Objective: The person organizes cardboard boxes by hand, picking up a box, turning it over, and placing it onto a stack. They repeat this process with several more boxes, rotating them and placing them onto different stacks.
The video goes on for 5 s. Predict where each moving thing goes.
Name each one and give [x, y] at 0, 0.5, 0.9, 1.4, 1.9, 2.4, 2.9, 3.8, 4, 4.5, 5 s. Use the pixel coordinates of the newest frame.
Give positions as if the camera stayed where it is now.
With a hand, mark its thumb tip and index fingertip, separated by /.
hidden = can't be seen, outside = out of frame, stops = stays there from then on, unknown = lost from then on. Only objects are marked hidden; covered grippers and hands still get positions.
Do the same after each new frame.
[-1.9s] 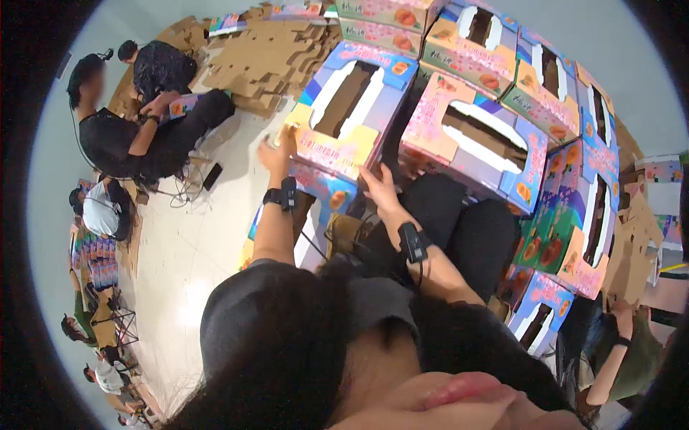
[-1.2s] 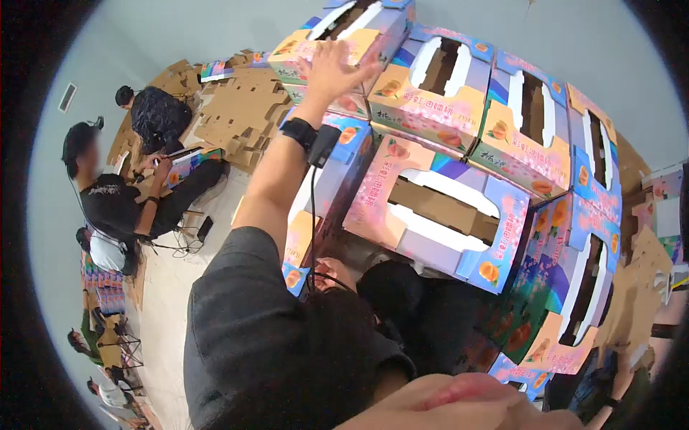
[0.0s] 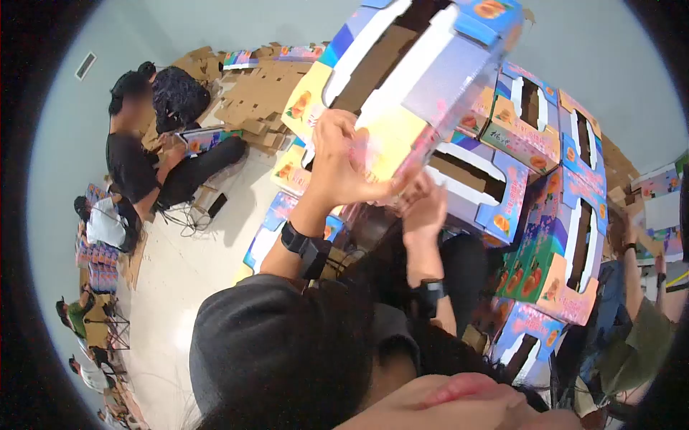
colorful peach cardboard box: [393, 70] [433, 144] [495, 161] [444, 186] [453, 231] [449, 215] [495, 248] [559, 398] [543, 409] [565, 326] [574, 250]
left hand: [390, 172]/[354, 128] [416, 272]/[388, 234] [372, 239]/[320, 171] [348, 264]/[351, 212] [343, 278]/[357, 222] [349, 264]/[361, 221] [417, 258]/[434, 234] [482, 428]/[506, 403] [484, 421]/[473, 419] [531, 354]/[531, 345] [545, 285]/[537, 266]
right hand: [443, 182]/[420, 170] [450, 221]/[469, 200] [492, 246]/[506, 218] [477, 259]/[484, 230] [533, 280]/[536, 240] [542, 244]/[543, 220] [532, 329]/[561, 292] outside outside [568, 393]/[567, 380] [590, 322]/[584, 308]

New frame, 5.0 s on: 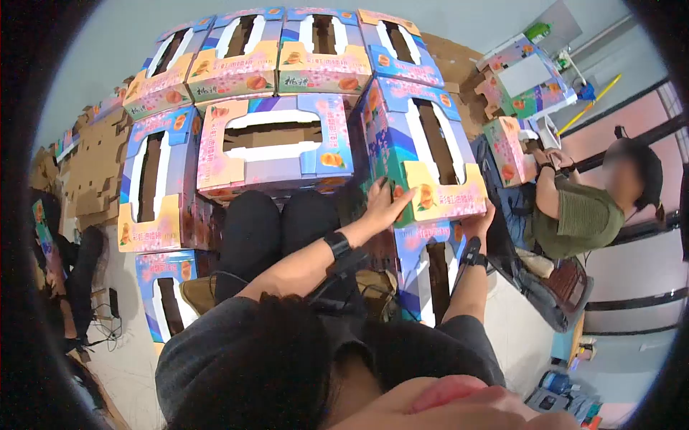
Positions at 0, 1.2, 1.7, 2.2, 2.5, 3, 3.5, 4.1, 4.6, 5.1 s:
left hand: [411, 194]/[394, 179] [411, 193]/[382, 175] [399, 193]/[380, 176] [248, 187]/[249, 168] [148, 225]/[136, 214] [161, 235]/[148, 221] [162, 238]/[148, 223] [163, 239]/[142, 230] [156, 287]/[133, 294] [166, 286]/[139, 291]
right hand: [490, 199]/[475, 191] [487, 197]/[470, 190] [487, 195]/[475, 190] [486, 199]/[496, 191] [497, 208]/[509, 203] [248, 201]/[244, 177] [264, 187]/[253, 163] [276, 189]/[260, 158] stops

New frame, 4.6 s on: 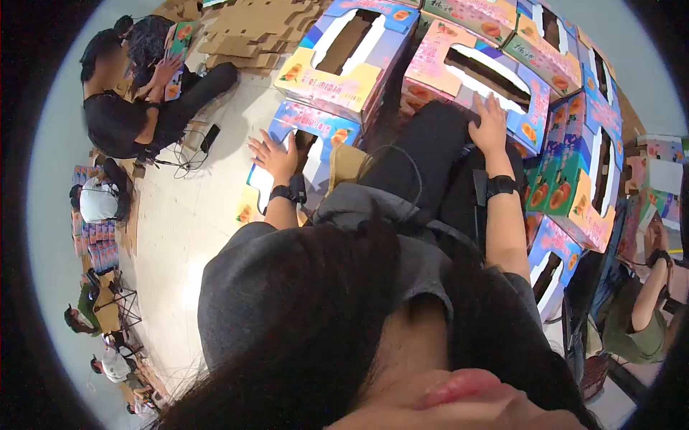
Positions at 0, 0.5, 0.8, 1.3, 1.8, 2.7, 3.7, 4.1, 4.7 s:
colorful peach cardboard box: [480, 82] [480, 82] [480, 82] [480, 82] [485, 80] [483, 83] [500, 73] [493, 81] [492, 79]
left hand: [293, 136]/[260, 130] [303, 141]/[268, 131] [289, 151]/[268, 127] [298, 124]/[251, 112] [433, 80]/[417, 55] [434, 84]/[414, 85] [438, 60]/[414, 61] [435, 78]/[413, 78] [433, 78]/[411, 79]
right hand: [473, 121]/[476, 92] [474, 124]/[476, 92] [484, 120]/[484, 89] [497, 108]/[515, 94] [520, 124]/[544, 124] [524, 132]/[519, 144] [548, 135]/[545, 147] [543, 136]/[540, 146] [532, 132]/[533, 147]

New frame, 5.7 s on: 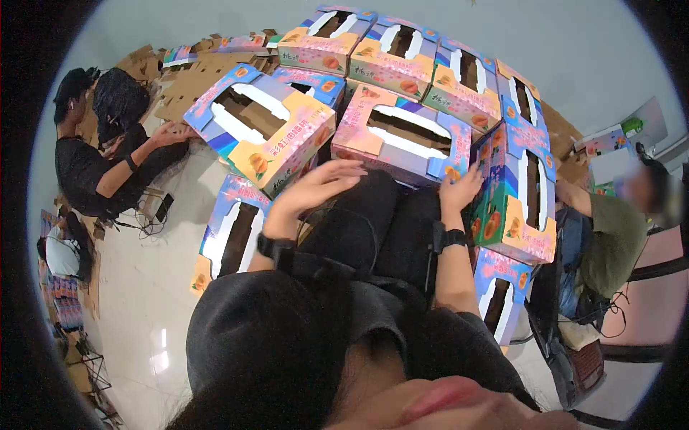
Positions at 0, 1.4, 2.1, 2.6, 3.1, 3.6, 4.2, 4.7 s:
colorful peach cardboard box: [256, 120] [237, 121] [246, 138] [224, 117] [283, 127] [353, 132] [375, 161] [388, 153]
left hand: [353, 184]/[360, 165] [242, 175]/[230, 167] [221, 178]/[230, 168] [210, 188]/[240, 168] [218, 186]/[241, 165] [269, 178]/[288, 174] [299, 192]/[294, 160] [314, 205]/[304, 159]
right hand: [448, 169]/[474, 166] [278, 151]/[289, 139] [297, 163]/[317, 146] [339, 181]/[355, 119] [484, 188]/[429, 145] [431, 228]/[422, 181] [411, 240]/[401, 220] [426, 240]/[421, 216]

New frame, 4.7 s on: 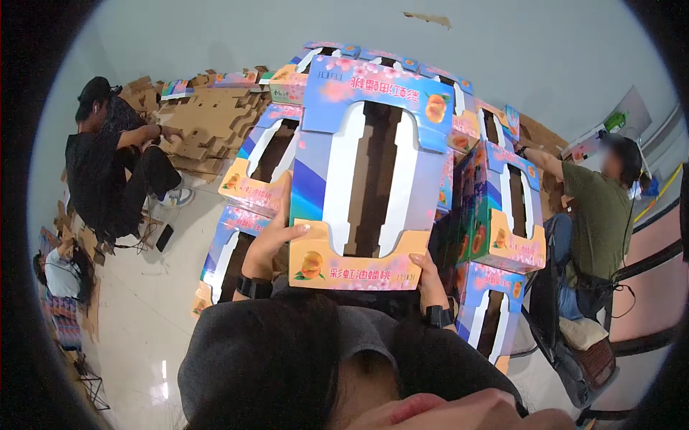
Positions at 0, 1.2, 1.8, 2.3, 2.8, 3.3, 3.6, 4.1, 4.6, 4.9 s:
colorful peach cardboard box: [368, 177] [382, 184] [387, 203] [385, 216] [379, 210] stops
left hand: [305, 228]/[296, 188] [309, 260]/[311, 208] [297, 261]/[309, 202] [291, 192]/[285, 131] [297, 162]/[293, 122] [290, 167]/[302, 144] [284, 173]/[299, 152] stops
right hand: [411, 256]/[407, 235] [416, 280]/[419, 239] [430, 256]/[444, 214] [469, 241]/[470, 202] [457, 208]/[464, 172] [451, 209]/[461, 174] [451, 219]/[464, 180] stops

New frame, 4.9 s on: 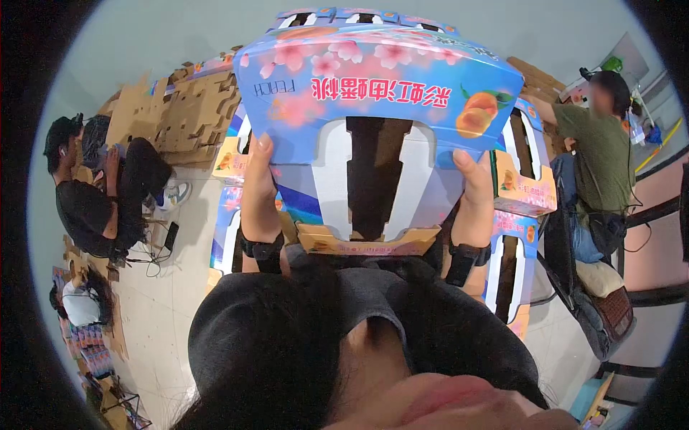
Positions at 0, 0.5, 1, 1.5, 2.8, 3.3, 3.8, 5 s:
colorful peach cardboard box: [375, 157] [373, 153] [324, 135] [292, 127] [457, 144] [603, 255] [557, 314] [543, 307]
left hand: [263, 135]/[276, 111] [304, 192]/[293, 136] [263, 159]/[273, 141] [230, 165]/[245, 146] [342, 197]/[348, 173] [450, 165]/[473, 151] [482, 211]/[494, 208] [476, 242]/[485, 223]
right hand: [452, 153]/[460, 112] [442, 204]/[451, 144] [435, 241]/[426, 177] [408, 231]/[401, 159] [579, 228]/[574, 204] [604, 358]/[606, 339] [561, 388]/[558, 373] [535, 373]/[532, 356]

